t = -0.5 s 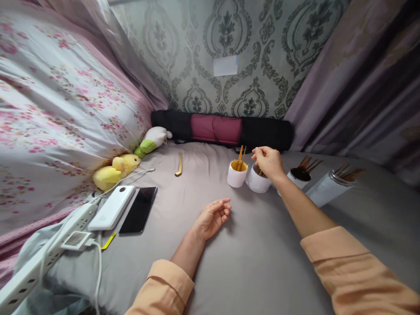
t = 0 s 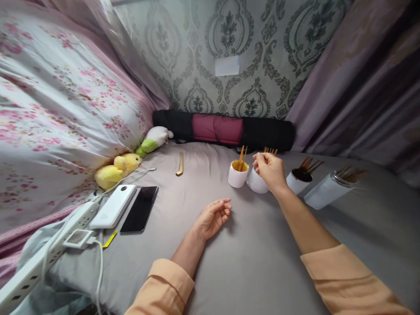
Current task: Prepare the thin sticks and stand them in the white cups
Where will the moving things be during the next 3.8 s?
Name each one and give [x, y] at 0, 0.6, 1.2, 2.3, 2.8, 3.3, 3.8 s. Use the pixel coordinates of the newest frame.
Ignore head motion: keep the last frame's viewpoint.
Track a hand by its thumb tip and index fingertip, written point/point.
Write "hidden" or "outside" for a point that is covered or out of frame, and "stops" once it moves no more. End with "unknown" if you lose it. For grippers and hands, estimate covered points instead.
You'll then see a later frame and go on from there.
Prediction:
left hand: [224, 201]/[229, 201] [225, 201]/[229, 201] [226, 199]/[225, 198] [188, 174]/[190, 173] [181, 171]/[182, 169] stops
right hand: [258, 154]/[253, 157] [239, 183]/[235, 190] [238, 189]/[233, 195] stops

